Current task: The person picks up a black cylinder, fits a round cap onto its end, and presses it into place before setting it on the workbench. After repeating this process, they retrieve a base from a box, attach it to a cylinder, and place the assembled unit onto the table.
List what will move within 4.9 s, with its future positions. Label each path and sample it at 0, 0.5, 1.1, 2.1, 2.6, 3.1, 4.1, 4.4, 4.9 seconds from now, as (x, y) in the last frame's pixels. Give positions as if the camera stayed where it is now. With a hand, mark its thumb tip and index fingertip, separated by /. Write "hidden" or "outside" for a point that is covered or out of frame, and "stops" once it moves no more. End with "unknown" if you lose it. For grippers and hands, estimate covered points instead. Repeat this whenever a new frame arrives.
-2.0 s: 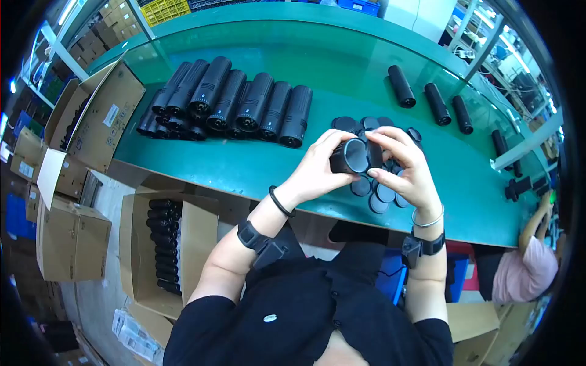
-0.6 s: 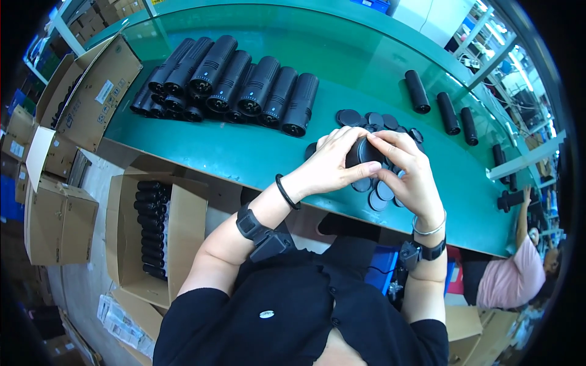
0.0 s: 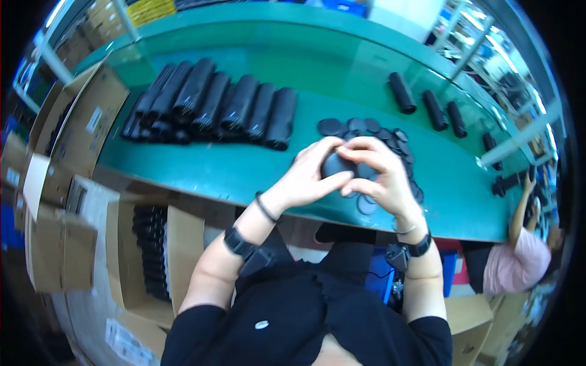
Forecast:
black cylinder: (331, 166) (350, 163) (340, 165) (389, 86) stops
black cylinder: (281, 119) (281, 119) (281, 119) (281, 134) (284, 156) (310, 165) (319, 152) (323, 154) (313, 147)
round black cap: (339, 166) (317, 162) (283, 149) hidden hidden hidden hidden hidden hidden
round black cap: hidden hidden hidden (321, 130) (330, 137) (338, 145) (355, 148) (344, 149) (350, 143)
left hand: (348, 177)/(344, 145) (333, 173)/(325, 127) (280, 134)/(310, 123) (293, 144)/(291, 88) (297, 167)/(300, 128) (324, 186)/(331, 150) (332, 171)/(328, 130) (341, 176)/(333, 137) (328, 163)/(324, 126)
right hand: (343, 184)/(342, 153) (326, 157)/(312, 147) (326, 202)/(322, 145) (324, 160)/(317, 140) (330, 156)/(334, 117) (347, 167)/(352, 125) (356, 169)/(356, 126) (346, 174)/(339, 129) (352, 162)/(346, 122)

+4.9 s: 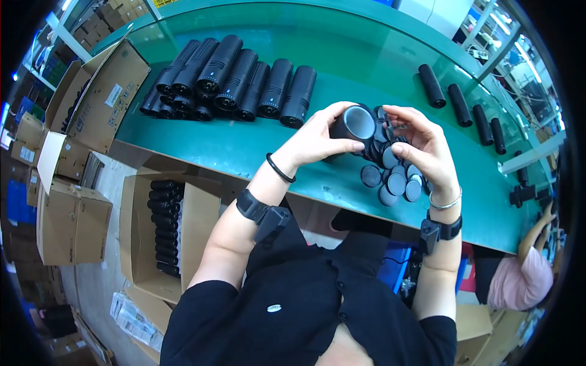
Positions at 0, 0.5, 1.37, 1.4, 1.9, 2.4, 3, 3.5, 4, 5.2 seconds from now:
black cylinder: (348, 131) (346, 145) (350, 146) (350, 147) (361, 150) (362, 149) (362, 143) (350, 142) (342, 141) (329, 130)
round black cap: (389, 131) (378, 147) (391, 178) (388, 178) (384, 182) (389, 182) (390, 182) (375, 144) (372, 145) (353, 150)
left hand: (363, 150)/(361, 110) (354, 173)/(363, 127) (360, 170)/(369, 134) (359, 172)/(368, 135) (353, 174)/(366, 136) (358, 174)/(370, 137) (360, 169)/(368, 126) (379, 168)/(367, 125) (375, 158)/(366, 127) (364, 165)/(357, 112)
right hand: (390, 152)/(386, 109) (375, 175)/(375, 129) (396, 195)/(379, 148) (394, 194)/(374, 148) (391, 189)/(372, 155) (394, 190)/(376, 154) (394, 201)/(375, 152) (374, 165)/(377, 129) (370, 169)/(373, 131) (363, 149)/(349, 131)

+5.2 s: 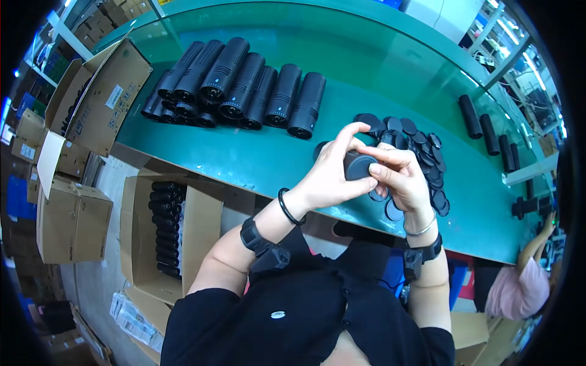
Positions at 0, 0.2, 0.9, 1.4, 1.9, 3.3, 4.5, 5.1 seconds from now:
black cylinder: (346, 162) (379, 160) (447, 97) (486, 124) stops
black cylinder: (307, 105) (307, 105) (313, 112) (324, 129) (332, 144) (343, 164) (342, 163) (375, 171)
round black cap: (362, 167) (355, 146) (438, 84) hidden hidden hidden hidden hidden
round black cap: hidden hidden (364, 127) (364, 121) (389, 138) (376, 160) (363, 162) (353, 146)
left hand: (372, 183)/(367, 128) (366, 156)/(358, 112) (324, 102)/(319, 65) (335, 143)/(330, 101) (341, 165)/(339, 119) (384, 186)/(375, 140) (369, 175)/(365, 129) (368, 161)/(360, 116)
right hand: (372, 167)/(359, 147) (368, 166)/(365, 129) (441, 115)/(452, 101) (370, 133)/(365, 111) (414, 130)/(382, 111) (385, 180)/(377, 148) (368, 159)/(358, 142) (362, 139)/(348, 131)

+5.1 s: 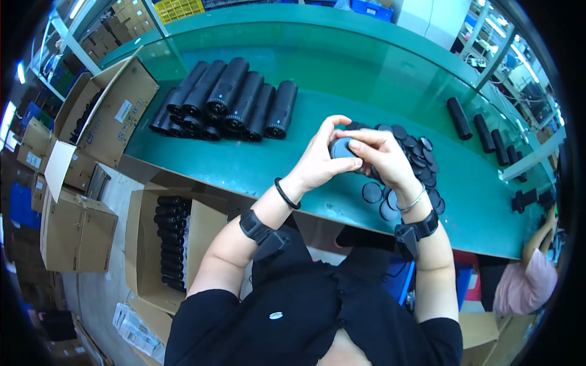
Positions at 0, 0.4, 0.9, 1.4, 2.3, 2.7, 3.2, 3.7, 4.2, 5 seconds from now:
black cylinder: (344, 152) (381, 98) (422, 93) (435, 108) stops
black cylinder: (281, 109) (281, 109) (290, 113) (322, 130) (332, 154) (334, 154) (350, 161) (345, 162) (346, 163) (333, 163)
round black cap: (344, 150) (358, 75) (416, 83) hidden hidden hidden hidden hidden hidden hidden
round black cap: hidden hidden hidden (351, 129) (356, 135) (365, 134) (375, 153) (387, 178) (394, 173) (370, 159)
left hand: (359, 163)/(349, 122) (313, 74)/(325, 76) (297, 109)/(289, 78) (333, 144)/(325, 106) (347, 175)/(348, 137) (348, 176)/(348, 135) (362, 179)/(361, 141) (361, 179)/(359, 140) (361, 182)/(363, 144) (376, 176)/(363, 144)
right hand: (351, 143)/(339, 137) (374, 144)/(386, 104) (423, 116)/(432, 102) (349, 138)/(350, 124) (374, 134)/(360, 122) (383, 139)/(362, 115) (379, 175)/(369, 134) (390, 199)/(383, 153) (399, 196)/(386, 154) (375, 179)/(368, 146)

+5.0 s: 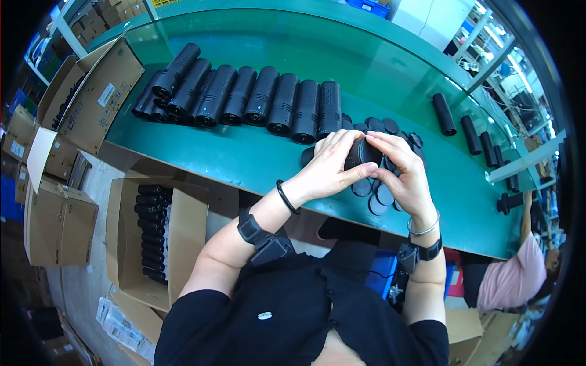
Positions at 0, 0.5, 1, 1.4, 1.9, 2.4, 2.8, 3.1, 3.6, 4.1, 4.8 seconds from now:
black cylinder: (336, 155) (338, 154) (330, 144) (377, 157) (518, 286) (442, 110) (439, 99) (449, 111) stops
black cylinder: (330, 108) (330, 108) (330, 108) (330, 108) (330, 108) (324, 118) (334, 133) (322, 136) (323, 142) (323, 148) (335, 161)
round black cap: (369, 153) (364, 155) (357, 159) (352, 157) (323, 126) (427, 90) (431, 89) hidden hidden hidden hidden
round black cap: hidden hidden hidden hidden hidden hidden hidden hidden (348, 116) (367, 112) (368, 137)
left hand: (375, 170)/(361, 136) (373, 170)/(362, 139) (364, 174)/(352, 117) (360, 171)/(351, 116) (330, 128)/(332, 104) (350, 93)/(331, 78) (349, 134)/(342, 122) (333, 157)/(337, 110) (342, 155)/(330, 116) (342, 163)/(340, 124) (356, 178)/(357, 140)
right hand: (373, 173)/(369, 139) (369, 174)/(363, 141) (359, 155)/(347, 141) (356, 155)/(344, 140) (352, 161)/(348, 127) (429, 119)/(435, 113) (426, 114)/(440, 106) (376, 99)/(378, 91) (347, 112)/(348, 111) (379, 111)/(375, 105) (378, 154)/(367, 116)

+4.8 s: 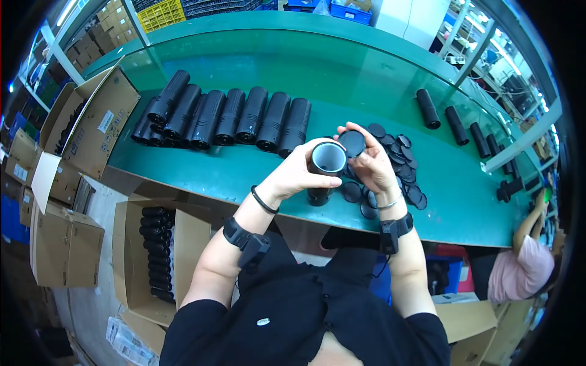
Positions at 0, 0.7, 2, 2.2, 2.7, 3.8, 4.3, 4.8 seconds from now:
black cylinder: (323, 170) (326, 158) (314, 167) (316, 165) (311, 151) (414, 100) stops
black cylinder: (295, 126) (295, 126) (295, 126) (295, 126) (295, 126) (304, 131) (282, 138) (279, 143)
round black cap: (351, 144) (366, 140) (347, 164) (342, 165) (334, 165) (408, 89) hidden hidden
left hand: (341, 184)/(340, 148) (341, 179)/(335, 138) (357, 182)/(347, 150) (352, 178)/(346, 144) (348, 179)/(335, 133) (314, 126)/(310, 82) (292, 147)/(275, 104) (288, 155)/(271, 141)
right hand: (361, 159)/(348, 124) (375, 143)/(361, 118) (357, 180)/(344, 151) (350, 173)/(341, 147) (337, 162)/(328, 148) (411, 114)/(421, 113) (329, 137)/(333, 134) (342, 121)/(337, 117)

